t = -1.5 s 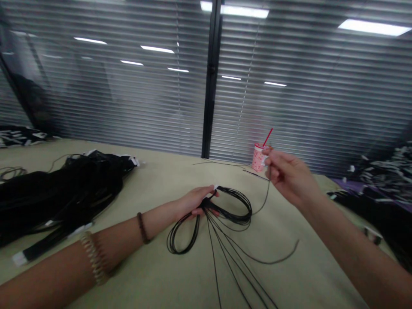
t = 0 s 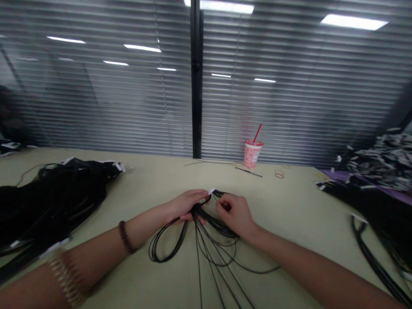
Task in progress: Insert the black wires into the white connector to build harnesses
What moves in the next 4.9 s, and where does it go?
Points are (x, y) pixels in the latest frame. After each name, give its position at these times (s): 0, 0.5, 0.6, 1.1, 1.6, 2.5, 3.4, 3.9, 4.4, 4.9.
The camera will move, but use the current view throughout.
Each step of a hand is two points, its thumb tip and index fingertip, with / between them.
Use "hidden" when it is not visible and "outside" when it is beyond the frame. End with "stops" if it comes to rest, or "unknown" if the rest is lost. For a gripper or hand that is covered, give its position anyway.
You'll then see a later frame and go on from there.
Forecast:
right hand: (219, 205)/(219, 211) (220, 206)/(221, 214) (220, 207)/(220, 213) (218, 204)/(219, 210) (218, 205)/(220, 211) (218, 207)/(220, 212) (217, 204)/(214, 210) (216, 207)/(215, 214) (217, 206)/(213, 205) (231, 200)/(236, 201)

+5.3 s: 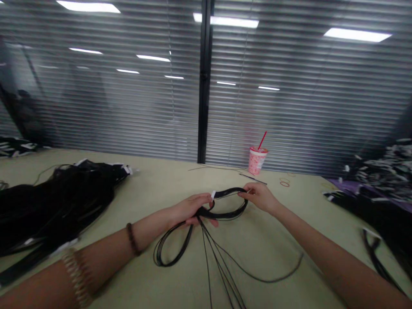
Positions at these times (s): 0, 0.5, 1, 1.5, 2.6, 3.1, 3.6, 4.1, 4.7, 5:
black wire harness with white connectors: (202, 212) (202, 211) (203, 210) (201, 210) (202, 217) (202, 219) (203, 219) (201, 224) (204, 219) (205, 217)
left hand: (213, 198)/(218, 205) (206, 191)/(211, 202) (202, 188)/(211, 200) (205, 189)/(215, 201) (216, 202)/(217, 211) (217, 203)/(218, 212) (216, 203)/(217, 212) (214, 214)/(209, 221) (215, 206)/(213, 214) (216, 202)/(215, 211)
right hand: (238, 194)/(242, 197) (225, 206)/(224, 207) (215, 218)/(216, 226) (267, 168)/(261, 167) (224, 211)/(220, 215) (223, 210)/(221, 216) (223, 209)/(222, 216) (221, 216)/(222, 222) (234, 206)/(240, 201) (235, 201)/(243, 205)

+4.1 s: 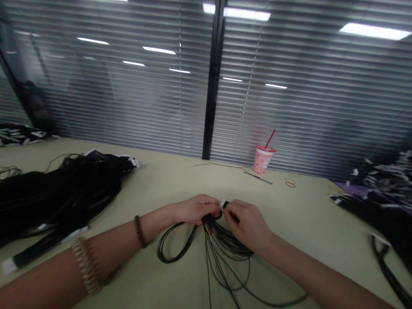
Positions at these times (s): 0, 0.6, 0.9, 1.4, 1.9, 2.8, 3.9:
black wire harness with white connectors: (208, 220) (210, 215) (211, 212) (208, 206) stops
left hand: (221, 211)/(216, 217) (222, 203)/(220, 210) (223, 198)/(222, 208) (213, 186)/(217, 198) stops
right hand: (228, 213)/(228, 219) (241, 204)/(246, 199) (241, 199)/(249, 203) (226, 207)/(233, 222) (221, 216)/(224, 227) (217, 214)/(216, 230) (230, 222)/(222, 212)

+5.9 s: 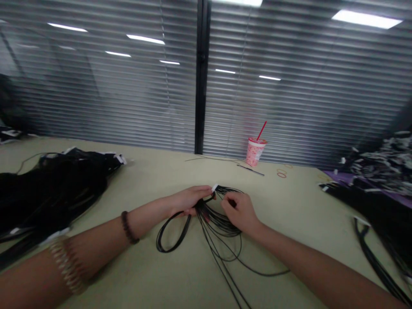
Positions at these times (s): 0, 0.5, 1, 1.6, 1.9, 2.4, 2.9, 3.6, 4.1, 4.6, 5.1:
right hand: (225, 201)/(227, 211) (225, 202)/(227, 211) (224, 201)/(224, 208) (221, 202)/(220, 207) (221, 205)/(220, 210) (219, 204)/(218, 205) (235, 186)/(239, 187) (208, 224)/(206, 217) (209, 219)/(212, 230) (210, 226)/(211, 220) (211, 222)/(214, 227)

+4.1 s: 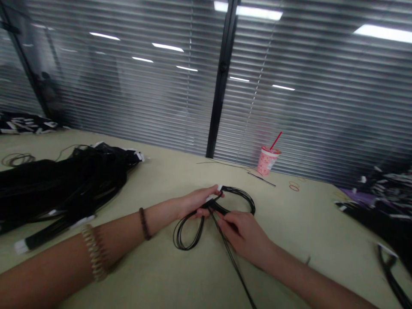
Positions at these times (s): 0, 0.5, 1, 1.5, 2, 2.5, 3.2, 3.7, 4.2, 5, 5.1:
black wire harness with white connectors: (210, 205) (211, 206) (211, 205) (210, 206) (212, 206) (211, 213) (212, 215) (212, 213) (212, 215) (209, 218) (210, 218)
left hand: (219, 186)/(225, 198) (219, 186)/(224, 198) (220, 186)/(226, 196) (221, 187)/(225, 196) (222, 189)/(226, 195) (225, 199)/(228, 203) (229, 197)/(231, 203) (227, 197)/(223, 216) (226, 203)/(219, 211) stops
right hand: (221, 224)/(223, 236) (222, 231)/(222, 226) (223, 228)/(226, 233) (236, 225)/(227, 221) (348, 143)/(342, 140) (234, 199)/(233, 204) (242, 197)/(238, 196) (233, 207)/(231, 207) (232, 205)/(231, 203) (229, 211)/(226, 214) (229, 211)/(227, 214)

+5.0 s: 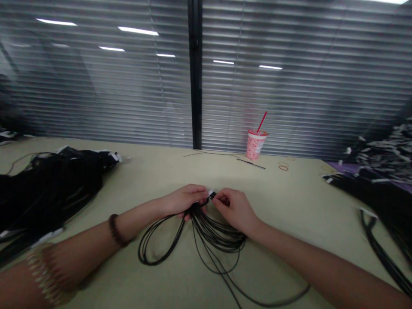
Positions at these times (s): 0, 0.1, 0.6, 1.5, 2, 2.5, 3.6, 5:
black wire harness with white connectors: (196, 211) (196, 211) (196, 211) (196, 214) (195, 205) (197, 205) (193, 203) (196, 206)
left hand: (210, 193)/(207, 203) (210, 193)/(207, 203) (211, 193)/(207, 203) (213, 196)/(209, 205) (209, 188)/(207, 197) (209, 187)/(210, 195) (204, 186)/(202, 198) (208, 186)/(207, 195)
right hand: (215, 200)/(214, 204) (216, 201)/(214, 204) (217, 200)/(214, 203) (216, 199)/(214, 202) (224, 200)/(225, 189) (226, 194)/(234, 190) (218, 208)/(209, 208) (219, 202)/(221, 208)

